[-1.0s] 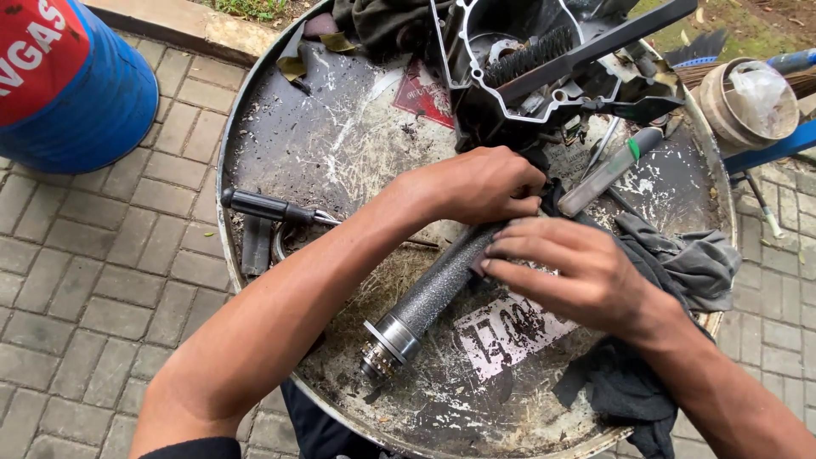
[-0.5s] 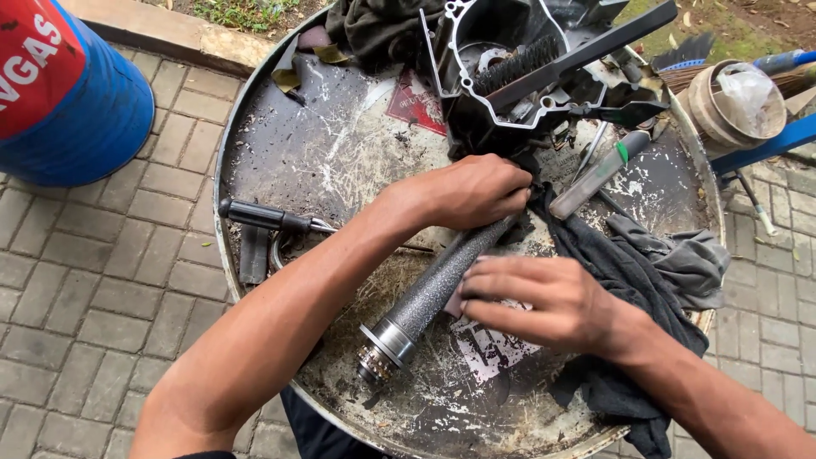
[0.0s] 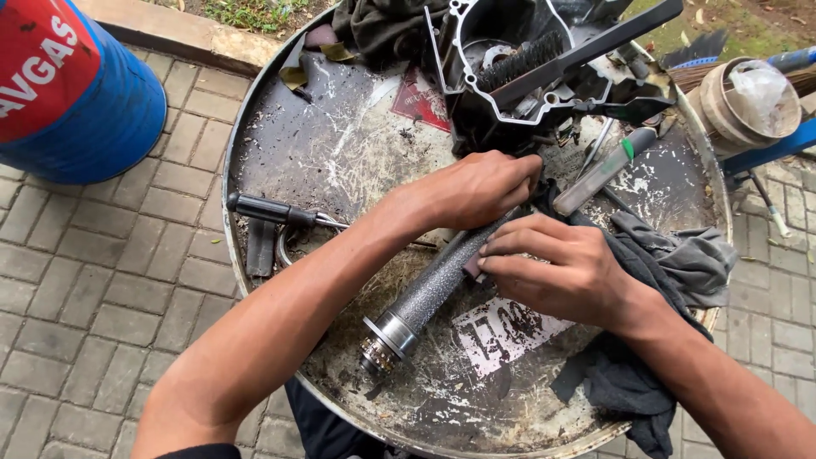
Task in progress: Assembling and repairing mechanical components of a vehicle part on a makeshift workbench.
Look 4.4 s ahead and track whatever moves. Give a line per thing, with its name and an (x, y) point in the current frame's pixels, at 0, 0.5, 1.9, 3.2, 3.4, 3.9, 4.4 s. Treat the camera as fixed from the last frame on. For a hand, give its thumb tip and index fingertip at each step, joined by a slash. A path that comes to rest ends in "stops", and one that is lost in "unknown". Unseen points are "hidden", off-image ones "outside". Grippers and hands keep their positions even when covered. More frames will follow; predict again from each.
small pinkish sandpaper piece: (473, 266) (496, 241) (492, 251) (503, 236) (504, 237) (496, 231) (499, 240)
left hand: (524, 186)/(528, 187) (499, 171)/(522, 170) (498, 167)/(518, 166) (505, 161)/(514, 168) (505, 162)/(513, 171) (504, 162)/(513, 172) (504, 167)/(519, 170)
right hand: (493, 266)/(484, 275) (512, 244)/(506, 247) (500, 259)/(507, 263) (531, 257)/(512, 236) (526, 244)/(515, 235) (518, 238)/(507, 236) (518, 243)/(512, 247)

